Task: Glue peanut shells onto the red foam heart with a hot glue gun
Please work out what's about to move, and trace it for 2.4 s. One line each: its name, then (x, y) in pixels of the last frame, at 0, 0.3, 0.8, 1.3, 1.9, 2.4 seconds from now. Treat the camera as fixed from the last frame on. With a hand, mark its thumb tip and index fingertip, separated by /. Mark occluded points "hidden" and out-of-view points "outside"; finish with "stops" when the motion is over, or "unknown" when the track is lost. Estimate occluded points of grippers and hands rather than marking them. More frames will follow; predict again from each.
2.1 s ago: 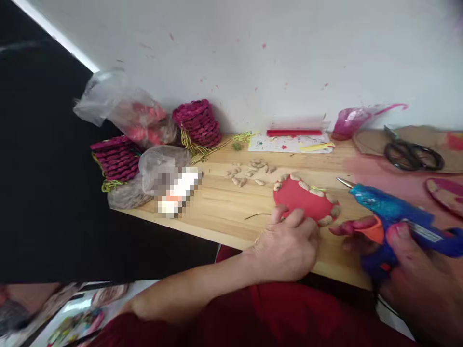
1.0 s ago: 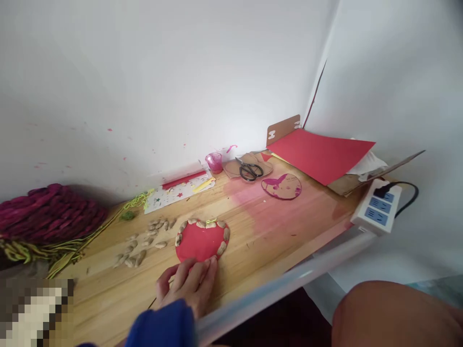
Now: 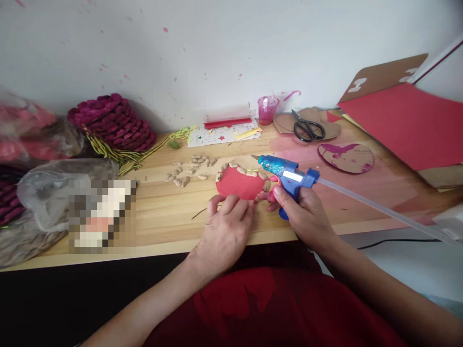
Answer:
left hand: (247, 213)/(254, 205) (247, 214)/(254, 207) (248, 216)/(253, 204) (246, 214)/(254, 205) (223, 206)/(227, 205) (245, 200)/(245, 204)

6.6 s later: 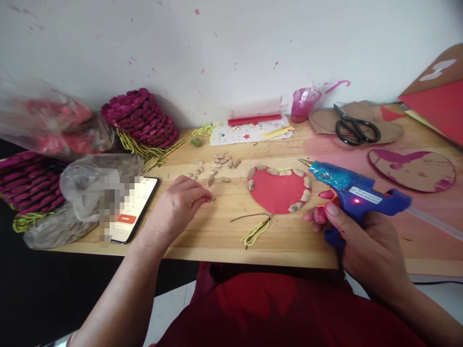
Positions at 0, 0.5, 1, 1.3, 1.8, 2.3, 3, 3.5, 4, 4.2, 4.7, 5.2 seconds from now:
blue hot glue gun: hidden (355, 195) (351, 198) (345, 229) (383, 298) (395, 340) (380, 318) (378, 311) (371, 307) (369, 304) (380, 345) (376, 342)
peanut shell: (212, 199) (213, 198) (226, 199) (239, 211) (249, 242) (250, 264) (248, 262) (247, 260) (246, 261) (245, 260) (238, 252) (240, 252)
left hand: (210, 196)/(211, 198) (210, 198)/(211, 199) (227, 204)/(222, 199) (238, 217)/(236, 216) (250, 251)/(248, 245) (253, 277)/(248, 262) (250, 278)/(247, 261) (246, 276)/(244, 258) (246, 277)/(243, 256) (246, 278)/(243, 257) (238, 265)/(236, 248) (242, 269)/(239, 248)

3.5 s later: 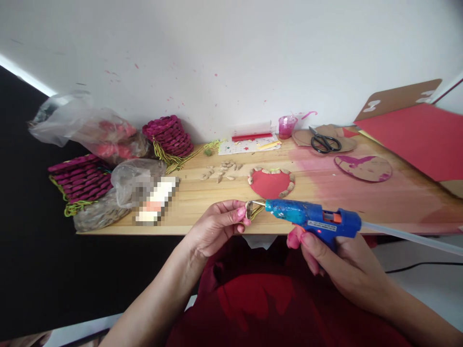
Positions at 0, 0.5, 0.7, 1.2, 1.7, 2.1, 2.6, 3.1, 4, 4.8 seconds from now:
blue hot glue gun: (318, 220) (316, 220) (315, 220) (315, 228) (314, 229) (312, 229) (313, 230) (313, 229) (327, 180) (314, 176)
peanut shell: (249, 209) (248, 209) (248, 209) (243, 203) (245, 202) (245, 202) (244, 202) (245, 203) (250, 182) (257, 183)
left hand: (249, 211)/(247, 214) (249, 211)/(246, 212) (249, 212)/(246, 212) (244, 205)/(242, 205) (246, 205)/(244, 205) (246, 206)/(244, 207) (245, 206)/(244, 206) (246, 208)/(245, 207) (247, 180)/(248, 180) (256, 178)/(259, 183)
right hand: (301, 231)/(301, 248) (301, 231)/(297, 248) (298, 230)/(296, 248) (300, 240)/(298, 256) (299, 239)/(303, 259) (299, 241)/(308, 265) (298, 242)/(311, 268) (298, 242)/(311, 268) (313, 181)/(305, 185) (302, 181)/(295, 181)

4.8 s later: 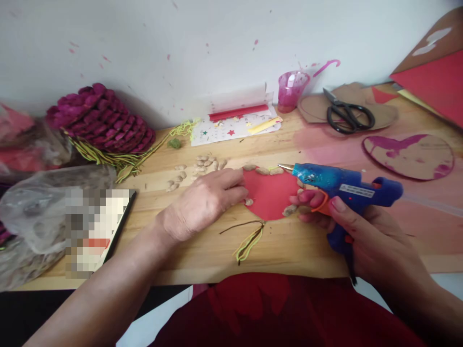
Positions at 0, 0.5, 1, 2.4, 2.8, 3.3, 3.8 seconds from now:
blue hot glue gun: (349, 191) (348, 190) (347, 191) (346, 191) (348, 193) (340, 197) (338, 198)
left hand: (246, 196)/(252, 198) (246, 199)/(251, 200) (245, 200)/(254, 200) (248, 197)/(253, 205) (248, 194)/(252, 204) (248, 198)/(254, 201) (235, 218)/(253, 205)
right hand: (324, 198)/(311, 195) (324, 199)/(310, 198) (322, 201)/(309, 199) (321, 198)/(309, 202) (322, 199)/(309, 204) (317, 204)/(303, 207) (319, 207)/(303, 206)

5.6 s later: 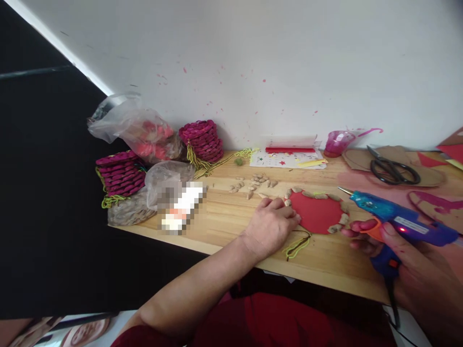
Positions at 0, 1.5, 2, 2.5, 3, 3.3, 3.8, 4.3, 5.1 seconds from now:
blue hot glue gun: hidden (391, 219) (391, 218) (404, 220) (398, 219) (394, 218) stops

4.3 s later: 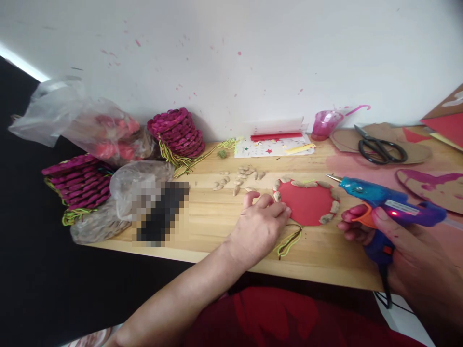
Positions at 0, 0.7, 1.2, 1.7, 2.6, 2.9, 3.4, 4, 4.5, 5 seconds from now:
blue hot glue gun: (389, 205) (389, 205) (387, 204) (386, 205) (387, 206) (391, 207) (410, 206) (400, 208) (399, 207) (392, 205)
thin dark string: (292, 226) (292, 226) (292, 226) (292, 226) (292, 226) (292, 226) (292, 226) (292, 226) (287, 252) (284, 250)
left hand: (286, 218)/(288, 214) (286, 217)/(289, 214) (286, 217)/(289, 213) (287, 218)/(289, 214) (288, 216)/(290, 212) (287, 218)/(290, 212) (283, 216)/(294, 214) (279, 216)/(289, 214) (264, 249)/(281, 261) (230, 175)/(236, 174)
right hand: (366, 208)/(357, 213) (366, 210)/(358, 214) (363, 210)/(357, 213) (363, 210)/(358, 214) (360, 211)/(353, 215) (364, 210)/(353, 212) (389, 205)/(371, 213) (380, 207)/(364, 215) (375, 208)/(361, 214) (372, 209)/(363, 214)

